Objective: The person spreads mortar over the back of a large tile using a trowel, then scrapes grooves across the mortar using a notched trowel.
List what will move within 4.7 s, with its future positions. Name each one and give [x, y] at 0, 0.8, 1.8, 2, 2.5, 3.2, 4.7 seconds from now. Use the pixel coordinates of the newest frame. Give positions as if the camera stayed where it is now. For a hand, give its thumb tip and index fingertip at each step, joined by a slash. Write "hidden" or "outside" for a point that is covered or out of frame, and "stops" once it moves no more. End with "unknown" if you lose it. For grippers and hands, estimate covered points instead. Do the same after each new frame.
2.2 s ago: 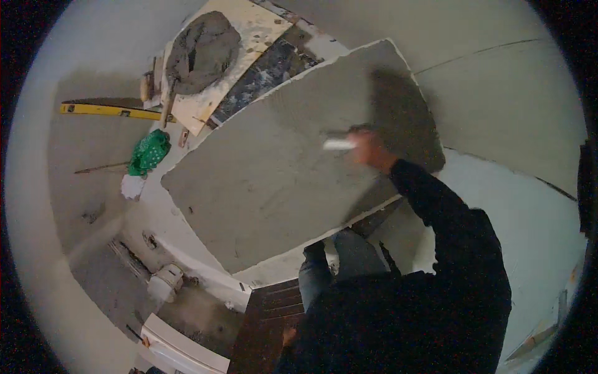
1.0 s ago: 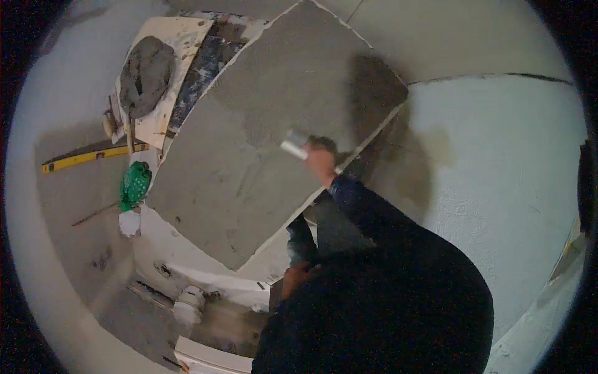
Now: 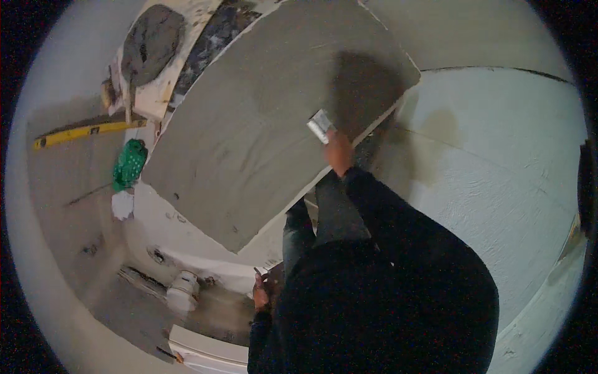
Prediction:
small notched trowel with white grip: [321, 126] [288, 93] [203, 155] [220, 90] [198, 98] [185, 120] [204, 166]
left hand: [256, 275]/[270, 276] [268, 299]/[282, 298] [299, 269]/[311, 269] [308, 270]/[313, 269] [311, 278]/[321, 277] [323, 276]/[323, 270] [314, 251]/[319, 247]
right hand: [327, 144]/[330, 134] [287, 110]/[294, 102] [218, 157]/[215, 151] [234, 106]/[236, 94] [206, 105]/[209, 97] [197, 132]/[195, 119] [218, 170]/[214, 159]

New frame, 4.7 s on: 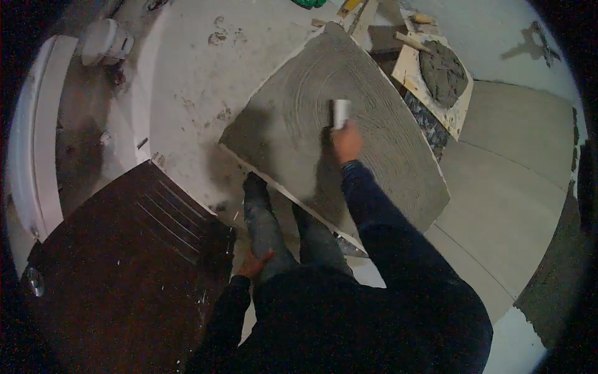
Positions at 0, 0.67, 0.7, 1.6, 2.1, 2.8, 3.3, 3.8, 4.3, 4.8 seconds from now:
small notched trowel with white grip: [341, 113] [267, 133] [267, 144] [348, 208] [348, 158] [335, 61] [291, 147] [303, 79] [304, 81] [376, 102]
left hand: [272, 251]/[255, 244] [265, 244]/[250, 237] [266, 243]/[250, 236] [272, 239]/[260, 234] [261, 243]/[254, 236] [251, 244]/[242, 232] [247, 240]/[246, 233] [233, 239]/[226, 239] [231, 239]/[229, 236] [228, 249]/[228, 237]
right hand: [338, 130]/[349, 127] [288, 141]/[284, 131] [289, 145]/[283, 136] [362, 204]/[355, 197] [338, 159]/[343, 162] [339, 77]/[344, 70] [308, 157]/[303, 145] [315, 97]/[314, 86] [323, 76]/[312, 72] [368, 118]/[375, 114]

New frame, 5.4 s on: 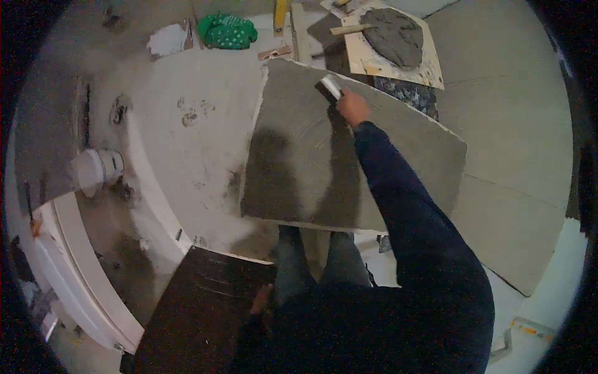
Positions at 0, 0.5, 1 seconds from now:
small notched trowel with white grip: [331, 87] [368, 202] [368, 188]
left hand: [270, 287]/[272, 289] [274, 290]/[274, 286] [289, 271]/[278, 274]
right hand: [336, 106]/[338, 98] [381, 203]/[377, 194] [373, 206]/[376, 199]

